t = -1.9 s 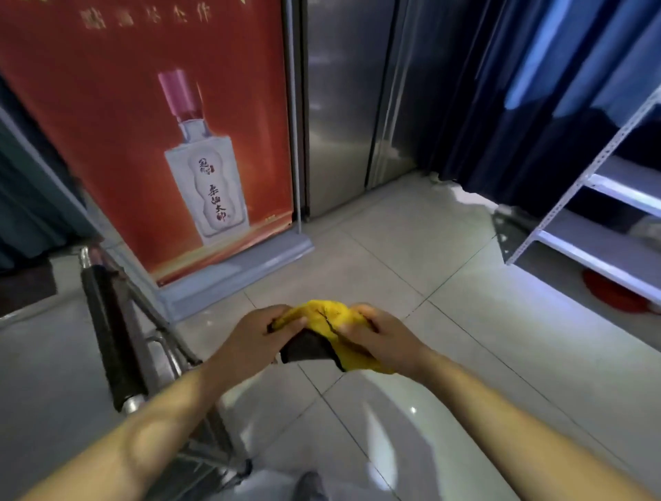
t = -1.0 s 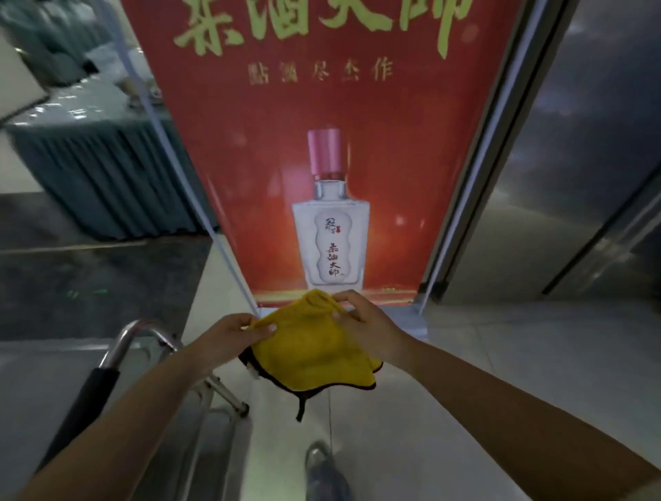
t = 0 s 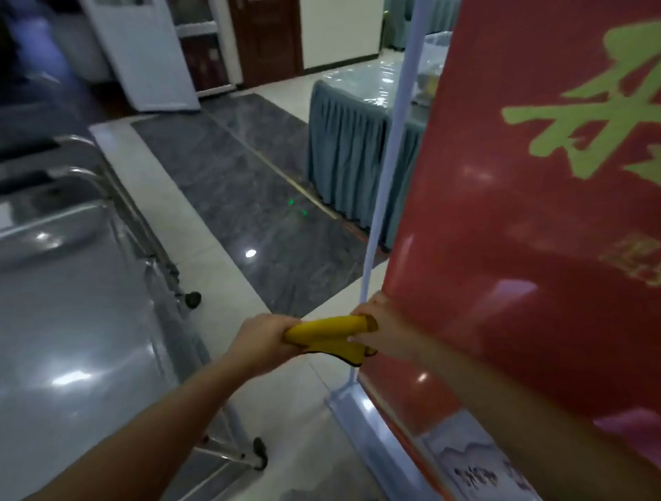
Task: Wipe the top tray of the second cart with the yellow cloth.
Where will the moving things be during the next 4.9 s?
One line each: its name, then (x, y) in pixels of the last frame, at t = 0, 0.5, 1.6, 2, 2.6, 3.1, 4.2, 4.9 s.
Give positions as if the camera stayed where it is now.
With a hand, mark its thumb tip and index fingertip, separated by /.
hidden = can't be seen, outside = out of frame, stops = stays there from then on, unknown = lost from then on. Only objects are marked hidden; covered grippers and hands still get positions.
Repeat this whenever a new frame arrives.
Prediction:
yellow and gray cloth: (330, 337) (209, 277) (99, 257) (133, 226) (179, 258) (171, 344) (171, 339) (158, 347)
left hand: (312, 347)/(308, 330) (191, 285)/(177, 285) (79, 270)/(63, 281) (125, 240)/(113, 246) (174, 272)/(165, 276) (171, 361)/(167, 367) (179, 370)/(157, 397) (188, 399)/(167, 436)
right hand: (348, 336)/(350, 318) (223, 258)/(225, 247) (104, 242)/(65, 234) (127, 212)/(98, 213) (169, 246)/(149, 255) (157, 331)/(143, 337) (181, 336)/(159, 352) (171, 349)/(144, 363)

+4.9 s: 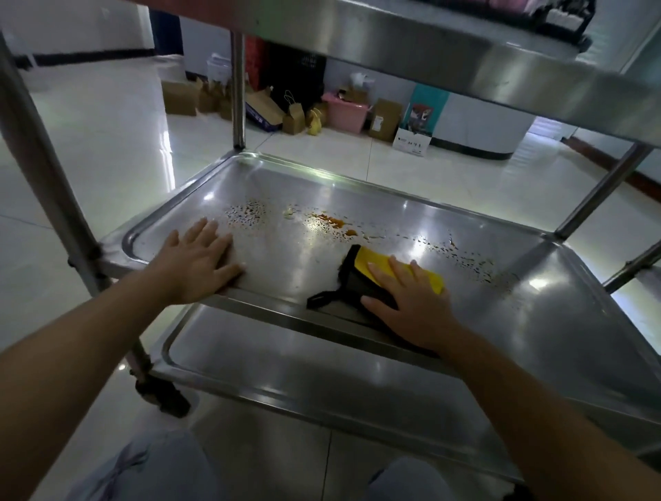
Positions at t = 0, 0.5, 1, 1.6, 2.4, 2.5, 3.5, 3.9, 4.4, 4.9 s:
yellow and gray cloth: (387, 287) (329, 281) (241, 236) (226, 219) (230, 203) (246, 201) (286, 212) (329, 223) (335, 220) (388, 249)
left hand: (244, 259)/(233, 225) (231, 244)/(212, 211) (196, 215)/(177, 204) (202, 221)/(172, 201) (209, 241)/(186, 213) (212, 243)/(194, 218) (251, 249)/(238, 224) (254, 247)/(242, 223) (255, 249)/(243, 225) (259, 246)/(258, 231)
right hand: (365, 298)/(370, 260) (324, 301)/(321, 264) (222, 247)/(220, 220) (215, 223)/(209, 201) (212, 209)/(216, 186) (228, 205)/(235, 183) (270, 219)/(265, 201) (313, 212)/(323, 205) (305, 218)/(311, 199) (370, 243)/(371, 220)

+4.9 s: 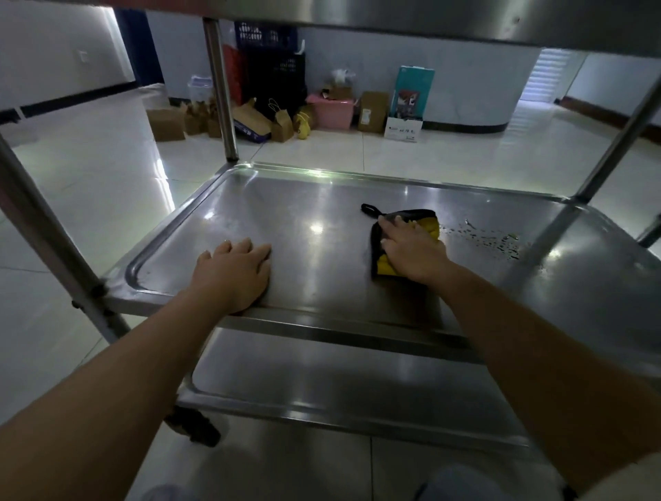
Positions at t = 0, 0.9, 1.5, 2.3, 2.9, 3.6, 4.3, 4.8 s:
yellow and gray cloth: (405, 241) (395, 224) (448, 262) (459, 216) (468, 266) (565, 248) (649, 287) (600, 298)
left hand: (269, 259)/(266, 244) (359, 267)/(338, 243) (373, 260)/(350, 254) (390, 265)/(376, 246) (382, 262)/(372, 253) (455, 281)/(451, 267) (451, 280)/(448, 263) (455, 279)/(447, 270)
right hand: (385, 237)/(382, 213) (370, 222)/(374, 206) (436, 267)/(425, 246) (446, 215)/(442, 207) (447, 268)/(442, 246) (548, 244)/(547, 239) (627, 282)/(621, 273) (571, 305)/(570, 277)

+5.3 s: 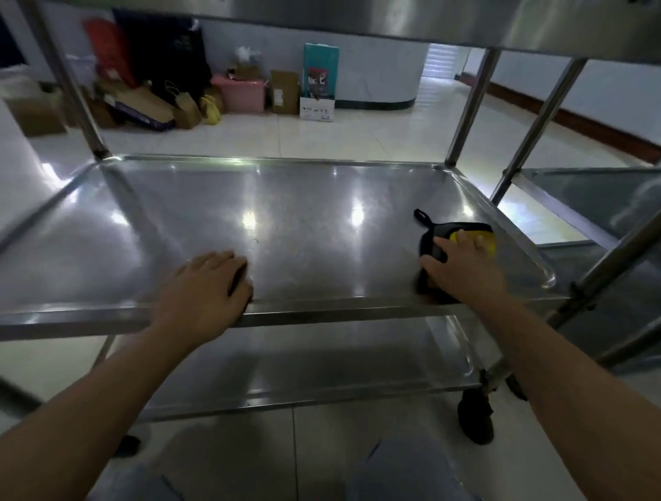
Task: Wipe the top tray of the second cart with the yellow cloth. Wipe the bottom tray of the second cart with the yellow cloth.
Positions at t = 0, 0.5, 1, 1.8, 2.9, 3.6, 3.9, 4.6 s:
yellow and gray cloth: (456, 253) (321, 249) (166, 248) (253, 246) (297, 357) (302, 358) (290, 360) (266, 348)
left hand: (249, 278)/(243, 260) (173, 286)/(170, 264) (64, 287)/(82, 261) (101, 304)/(85, 256) (198, 379)/(200, 357) (214, 397)/(200, 370) (195, 400)/(180, 374) (189, 382)/(177, 352)
right hand: (423, 256)/(436, 237) (306, 272)/(310, 238) (114, 272)/(139, 241) (226, 264)/(241, 236) (298, 379)/(282, 356) (281, 371)/(286, 345) (278, 389)/(284, 357) (257, 356)/(260, 333)

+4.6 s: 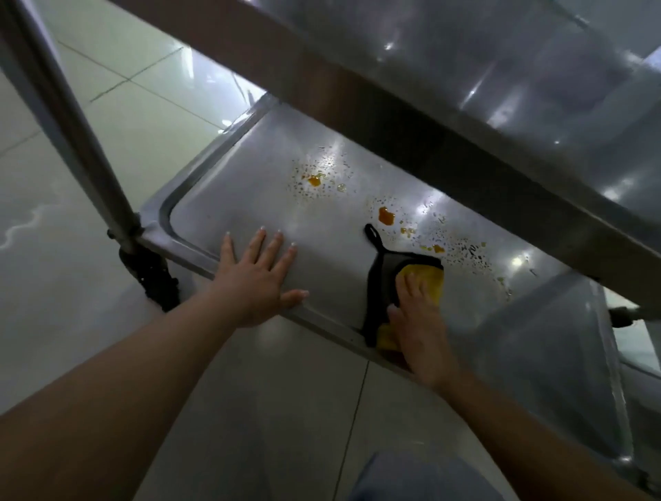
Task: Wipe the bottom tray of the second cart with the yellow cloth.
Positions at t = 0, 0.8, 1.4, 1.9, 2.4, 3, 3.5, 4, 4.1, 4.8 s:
yellow and gray cloth: (404, 297) (296, 231) (271, 234) (320, 247) (268, 212) (375, 265) (424, 314) (431, 311) (462, 315) (480, 339)
left hand: (305, 288)/(295, 236) (262, 258)/(227, 207) (231, 239)/(205, 203) (221, 238)/(202, 203) (224, 240)/(219, 205) (299, 269)/(287, 228) (342, 306)/(332, 259) (373, 326)/(356, 264) (376, 324)/(353, 262) (456, 358)/(401, 283)
right hand: (391, 301)/(399, 272) (275, 235)/(296, 194) (263, 241)/(250, 202) (316, 256)/(306, 220) (258, 215)/(252, 185) (367, 267)/(366, 239) (404, 316)/(418, 286) (426, 331)/(422, 293) (453, 331)/(455, 296) (481, 366)/(470, 323)

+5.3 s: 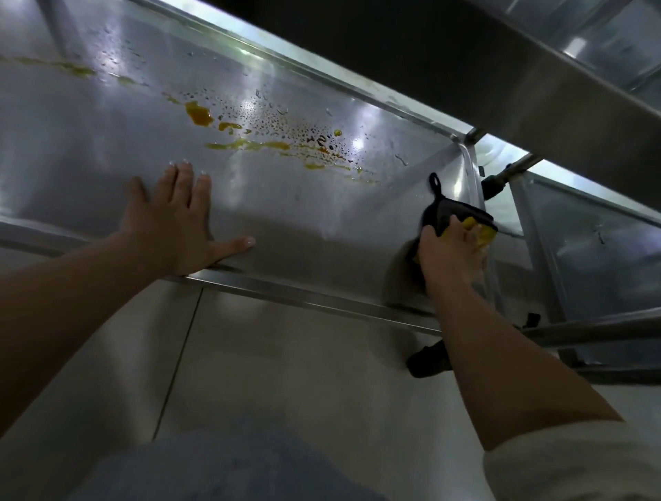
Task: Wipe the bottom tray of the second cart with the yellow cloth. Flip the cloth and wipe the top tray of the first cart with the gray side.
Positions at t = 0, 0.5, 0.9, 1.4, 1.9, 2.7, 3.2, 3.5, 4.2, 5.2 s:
yellow and gray cloth: (452, 233) (316, 197) (252, 168) (132, 125) outside hidden hidden hidden hidden hidden
left hand: (250, 233)/(200, 171) (193, 216)/(154, 158) (104, 192)/(57, 139) (38, 175)/(34, 127) unknown
right hand: (431, 229)/(457, 217) (283, 206)/(304, 176) (201, 186)/(234, 150) (141, 159)/(121, 114) outside unknown

